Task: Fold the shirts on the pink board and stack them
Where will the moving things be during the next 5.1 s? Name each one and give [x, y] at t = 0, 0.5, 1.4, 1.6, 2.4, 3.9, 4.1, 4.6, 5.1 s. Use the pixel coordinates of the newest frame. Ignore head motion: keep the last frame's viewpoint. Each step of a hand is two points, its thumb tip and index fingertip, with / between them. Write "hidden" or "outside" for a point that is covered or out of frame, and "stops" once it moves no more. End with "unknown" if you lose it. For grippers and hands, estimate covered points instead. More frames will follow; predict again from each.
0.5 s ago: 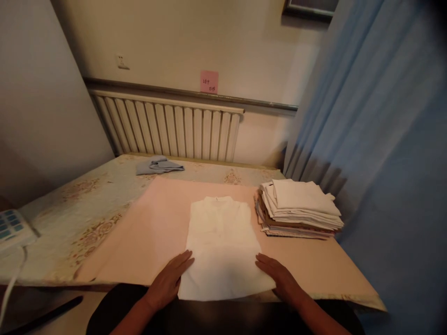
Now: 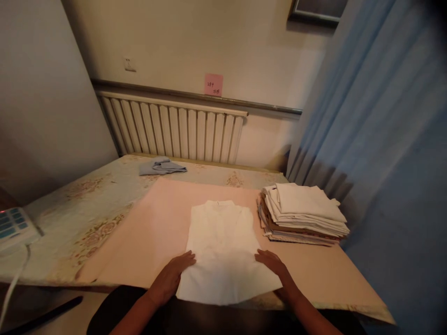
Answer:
white shirt: [223, 249] [225, 253] [223, 237] [220, 246] stops
left hand: [185, 273]/[195, 261] [183, 260]/[186, 266] [192, 234]/[192, 231] [187, 244]/[188, 241] [204, 241]/[205, 229] stops
right hand: [263, 273]/[256, 259] [267, 263]/[265, 266] [254, 231]/[253, 232] [255, 237]/[254, 237] [255, 240]/[255, 239] [257, 241]/[256, 237] [247, 241]/[245, 231] [217, 253]/[216, 239] [231, 247]/[233, 234]

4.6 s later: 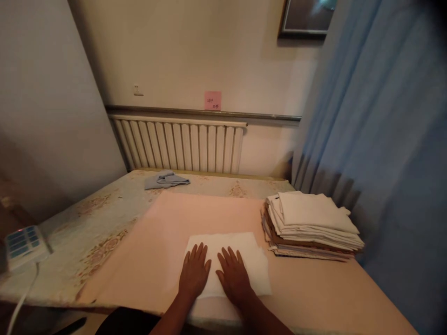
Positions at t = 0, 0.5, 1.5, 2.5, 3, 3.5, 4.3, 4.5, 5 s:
left hand: [208, 261]/[207, 247] [208, 259]/[207, 246] [209, 259]/[207, 246] [211, 257]/[209, 245] [233, 268]/[234, 252] [210, 260]/[209, 246] [207, 260]/[205, 246] stops
right hand: [219, 270]/[218, 254] [233, 263]/[236, 249] [246, 263]/[247, 251] [247, 264]/[247, 252] [247, 264]/[247, 252] [248, 265]/[248, 253] [218, 255]/[220, 241] [226, 248]/[228, 237] [240, 257]/[241, 245]

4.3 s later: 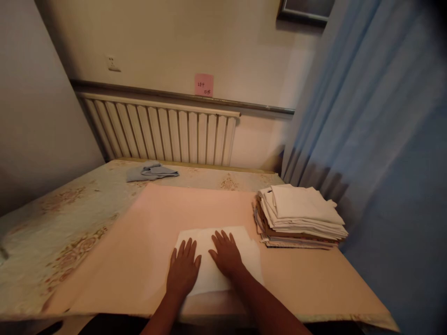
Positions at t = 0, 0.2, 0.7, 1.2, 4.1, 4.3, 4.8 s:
white shirt: [213, 260] [213, 260] [213, 260] [213, 260] [295, 193] [290, 205] [289, 202]
left hand: [198, 257]/[197, 242] [198, 256]/[196, 242] [198, 256]/[196, 242] [196, 258]/[194, 243] [280, 184]/[279, 183] [276, 196]/[275, 196] [267, 206]/[265, 210]
right hand: [211, 250]/[212, 236] [218, 243]/[220, 231] [233, 251]/[234, 239] [242, 267]/[242, 252] [340, 191]/[338, 190] [332, 203]/[332, 203] [322, 191]/[322, 185]

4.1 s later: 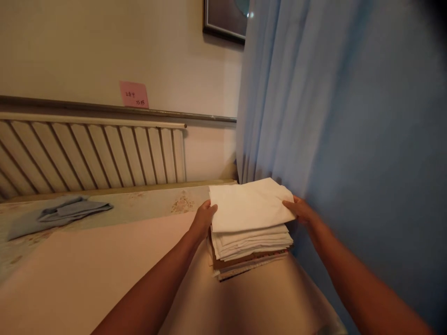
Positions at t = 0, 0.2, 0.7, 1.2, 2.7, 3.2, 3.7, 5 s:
white shirt: [250, 205] [249, 217] [247, 221] stops
light blue shirt: [59, 214] [59, 214] [59, 214] [59, 214] [45, 226] [24, 243] [102, 292] [86, 303]
left hand: [218, 208]/[220, 206] [221, 220]/[220, 220] [210, 237]/[208, 243] [103, 318]/[107, 325] unknown
right hand: [280, 201]/[279, 199] [277, 213]/[278, 213] [265, 204]/[266, 196] [240, 216]/[241, 209] [92, 222]/[91, 222] [61, 240]/[65, 228] [136, 329]/[149, 305] [112, 299]/[110, 294]

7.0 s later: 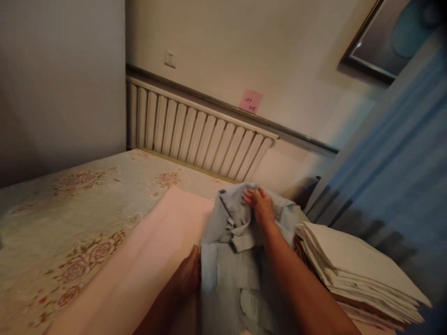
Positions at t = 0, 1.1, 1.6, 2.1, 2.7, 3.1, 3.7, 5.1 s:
light blue shirt: [241, 261] [235, 265] [235, 295] [237, 295] [230, 275] [235, 253] [235, 256] [278, 321]
left hand: [202, 244]/[216, 252] [206, 272]/[210, 263] [182, 295]/[184, 294] [215, 265]/[212, 264] [211, 252]/[210, 255] [210, 250]/[209, 254] [210, 251]/[210, 254] outside
right hand: [259, 193]/[257, 191] [283, 297]/[279, 289] outside/[292, 330] [277, 301]/[277, 299] [247, 256]/[252, 265] [249, 182]/[249, 179] [274, 250]/[271, 248] outside

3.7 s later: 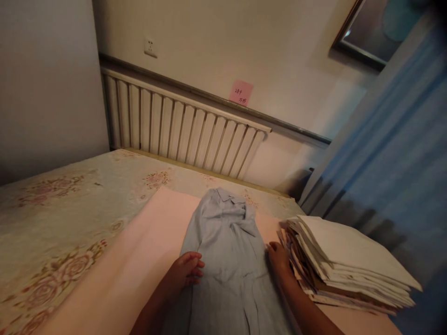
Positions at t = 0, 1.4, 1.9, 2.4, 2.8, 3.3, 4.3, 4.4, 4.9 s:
light blue shirt: [228, 259] [273, 333] outside outside stops
left hand: [200, 257]/[201, 259] outside outside outside outside/[238, 316] stops
right hand: [269, 247]/[266, 245] outside outside outside outside/[289, 322] outside/[271, 324] stops

